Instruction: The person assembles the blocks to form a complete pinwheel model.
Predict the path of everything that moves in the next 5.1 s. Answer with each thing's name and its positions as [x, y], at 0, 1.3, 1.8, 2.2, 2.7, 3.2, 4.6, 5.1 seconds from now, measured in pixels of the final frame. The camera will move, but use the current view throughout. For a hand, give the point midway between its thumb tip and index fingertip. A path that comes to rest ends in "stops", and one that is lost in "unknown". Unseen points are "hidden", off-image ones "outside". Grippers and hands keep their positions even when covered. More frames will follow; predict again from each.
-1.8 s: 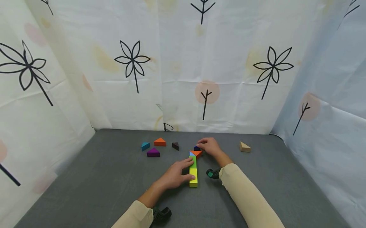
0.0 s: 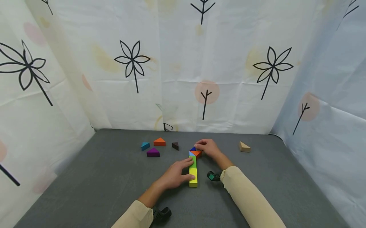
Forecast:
tan wooden triangular block: [244, 147] hidden hidden [243, 146] [242, 146] [235, 140] [204, 134] [198, 138]
right hand: [195, 146] [231, 140] [241, 142] [243, 145] [242, 145] [235, 140] [205, 133] [198, 137]

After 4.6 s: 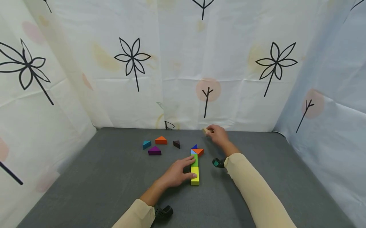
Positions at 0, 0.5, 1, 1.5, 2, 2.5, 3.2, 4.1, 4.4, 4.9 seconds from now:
tan wooden triangular block: [206, 132] [200, 136] [197, 139] [196, 140] [196, 141] [194, 142] stops
right hand: [206, 131] [200, 136] [198, 139] [198, 138] [197, 139] [196, 141] [195, 142] [195, 142] [197, 141] [201, 140]

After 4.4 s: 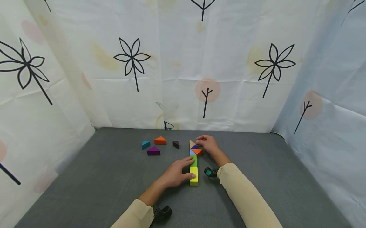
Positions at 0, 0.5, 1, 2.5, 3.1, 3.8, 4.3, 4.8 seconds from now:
small dark brown triangular block: [176, 144] [176, 144] [176, 144] [176, 144] [177, 144] [177, 145] [182, 144] [185, 147]
left hand: [194, 168] [195, 168] [195, 168] [181, 150] [179, 144] [177, 144] [182, 145] [186, 147]
right hand: [196, 141] [200, 140] [200, 150] [192, 167] stops

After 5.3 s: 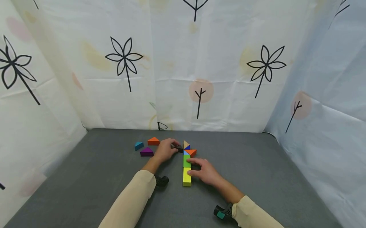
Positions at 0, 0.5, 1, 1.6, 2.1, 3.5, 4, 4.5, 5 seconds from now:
purple triangular block: [147, 152] [147, 152] [147, 152] [147, 152] [147, 152] [147, 152] [148, 152] [148, 152] [154, 147]
left hand: [177, 148] [179, 147] [179, 147] [179, 147] [178, 146] [153, 148] [148, 151] [147, 151] [153, 148]

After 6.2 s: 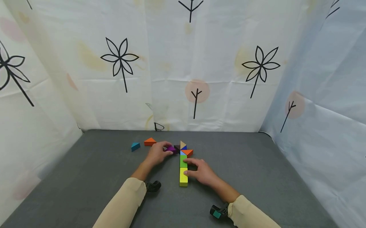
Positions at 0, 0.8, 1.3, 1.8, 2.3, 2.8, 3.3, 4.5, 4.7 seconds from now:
left hand: [171, 150] [173, 150] [173, 150] [173, 150] [173, 149] [173, 149] [160, 140] [133, 144] [133, 143]

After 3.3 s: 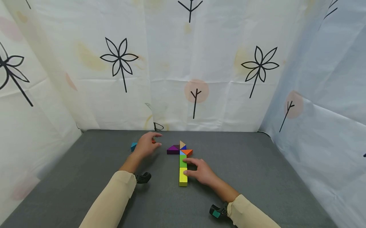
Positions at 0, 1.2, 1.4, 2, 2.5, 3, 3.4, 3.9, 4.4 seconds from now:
small teal triangular block: [133, 146] [136, 145] [135, 144] [143, 139] [155, 141] [165, 150] [170, 155] [174, 156] [175, 157]
left hand: [160, 140] [133, 144] [133, 143] [140, 139] [154, 142] [164, 150] [169, 155] stops

